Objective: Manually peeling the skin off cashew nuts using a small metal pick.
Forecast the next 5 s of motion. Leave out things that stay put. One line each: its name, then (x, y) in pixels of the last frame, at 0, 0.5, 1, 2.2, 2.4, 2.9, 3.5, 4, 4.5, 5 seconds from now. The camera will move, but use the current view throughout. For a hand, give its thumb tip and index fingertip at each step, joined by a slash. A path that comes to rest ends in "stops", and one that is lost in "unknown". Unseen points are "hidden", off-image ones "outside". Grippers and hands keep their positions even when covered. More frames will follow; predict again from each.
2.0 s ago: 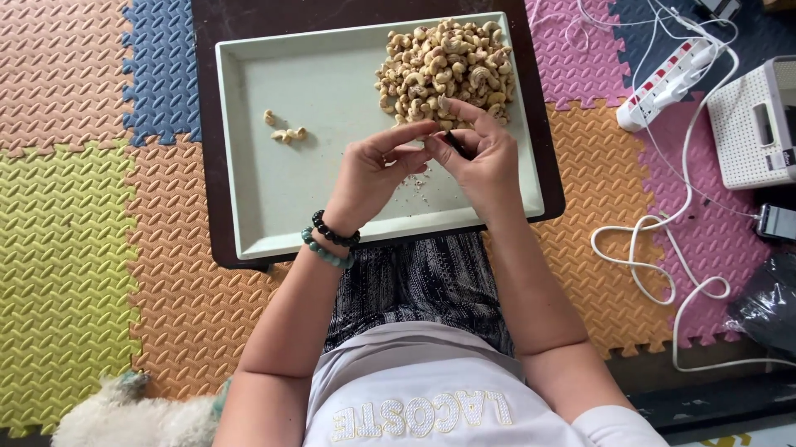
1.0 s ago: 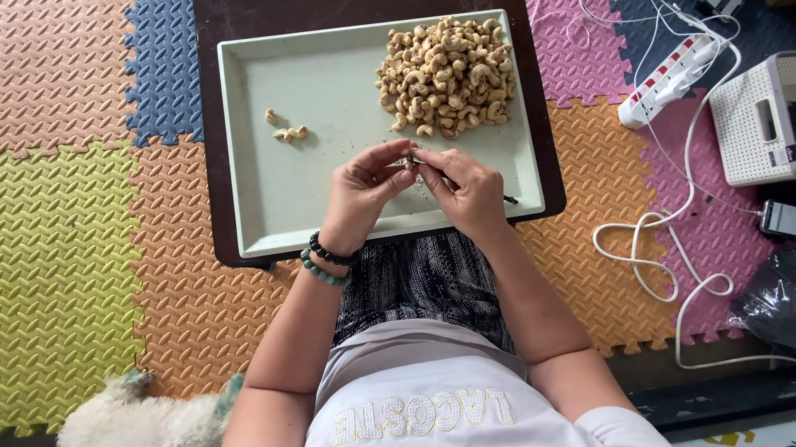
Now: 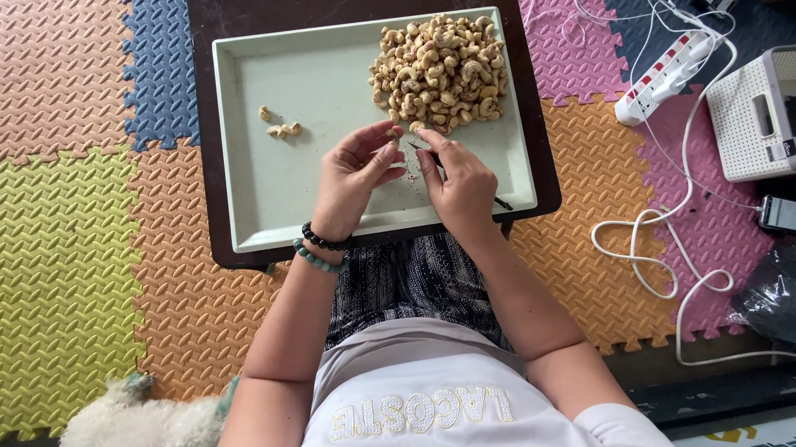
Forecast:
pale curved cashew nut: (394, 142) (402, 156) (400, 151) (400, 152) (402, 158) (401, 155) stops
left hand: (393, 146)/(389, 122) (403, 167)/(398, 136) (399, 165)/(392, 133) (395, 158)/(397, 138) (397, 159)/(402, 140) (396, 158)/(401, 137) (393, 156)/(390, 129) (397, 161)/(392, 135) stops
right hand: (420, 151)/(417, 132) (411, 163)/(407, 153) (412, 160)/(406, 148) (412, 157)/(406, 144) (414, 156)/(408, 150) stops

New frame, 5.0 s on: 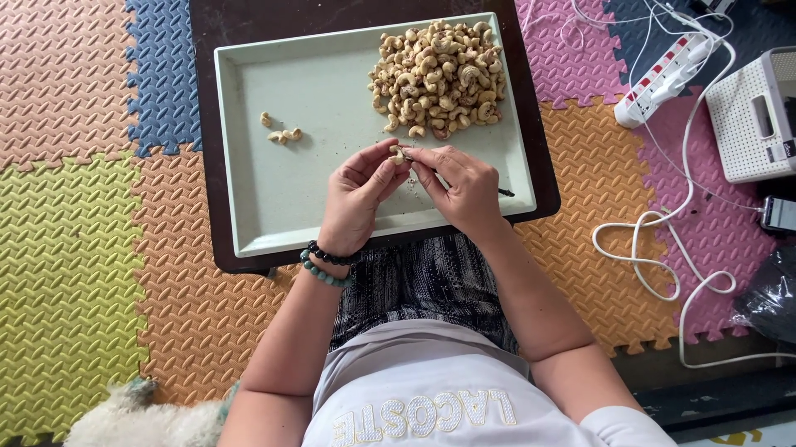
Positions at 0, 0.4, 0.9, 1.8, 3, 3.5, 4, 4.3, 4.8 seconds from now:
left hand: (391, 161)/(392, 141) (395, 164)/(396, 144) (390, 161)/(398, 142) (393, 165)/(403, 146) (392, 166)/(399, 144) (398, 168)/(403, 145) (405, 169)/(399, 146) (406, 170)/(400, 153) (398, 162)/(398, 156)

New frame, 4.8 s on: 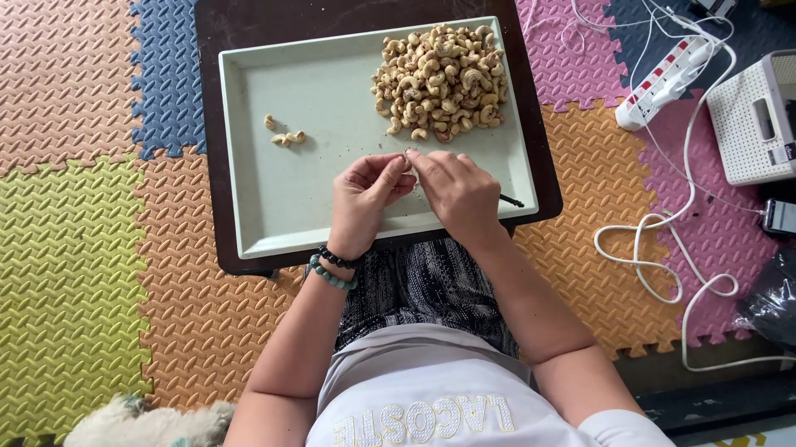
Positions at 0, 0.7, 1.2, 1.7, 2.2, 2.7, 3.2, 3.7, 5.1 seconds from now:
left hand: (400, 164)/(400, 159) (404, 174)/(394, 144) (406, 176)/(398, 146) (405, 174)/(400, 145) (407, 174)/(400, 146) (411, 179)/(404, 150) (403, 171)/(399, 150) stops

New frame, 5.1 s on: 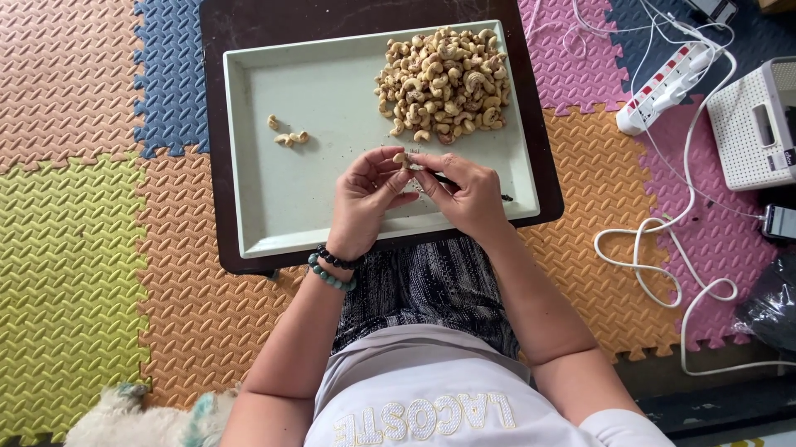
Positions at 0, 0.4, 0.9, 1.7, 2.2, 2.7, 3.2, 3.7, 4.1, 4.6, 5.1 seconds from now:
small black-handled metal pick: (459, 184) (459, 184) (461, 183) (460, 182) (462, 185) (500, 149) (482, 161) (452, 180) stops
pale curved cashew nut: (402, 160) (403, 161) (403, 158) (400, 156) (407, 161) (368, 141) (307, 141) stops
cashew nut with reddish-brown skin: (445, 139) (445, 139) (445, 139) (445, 139) (445, 139) (445, 139) (435, 143) (393, 157) (397, 161) stops
left hand: (406, 171)/(400, 149) (407, 172)/(401, 150) (406, 170)/(402, 147) (399, 164)/(401, 145) (402, 168)/(404, 150) (375, 147)/(363, 128) (391, 156)/(384, 129) (383, 161)/(387, 143) (393, 168)/(393, 147) (393, 166)/(394, 151) (399, 169)/(396, 147)
right hand: (415, 171)/(409, 157) (415, 172)/(409, 157) (416, 168)/(410, 162) (422, 163)/(417, 151) (424, 163)/(420, 156) (473, 132)/(477, 95) (434, 153)/(439, 108) (409, 170)/(404, 156) (407, 170)/(399, 157) stops

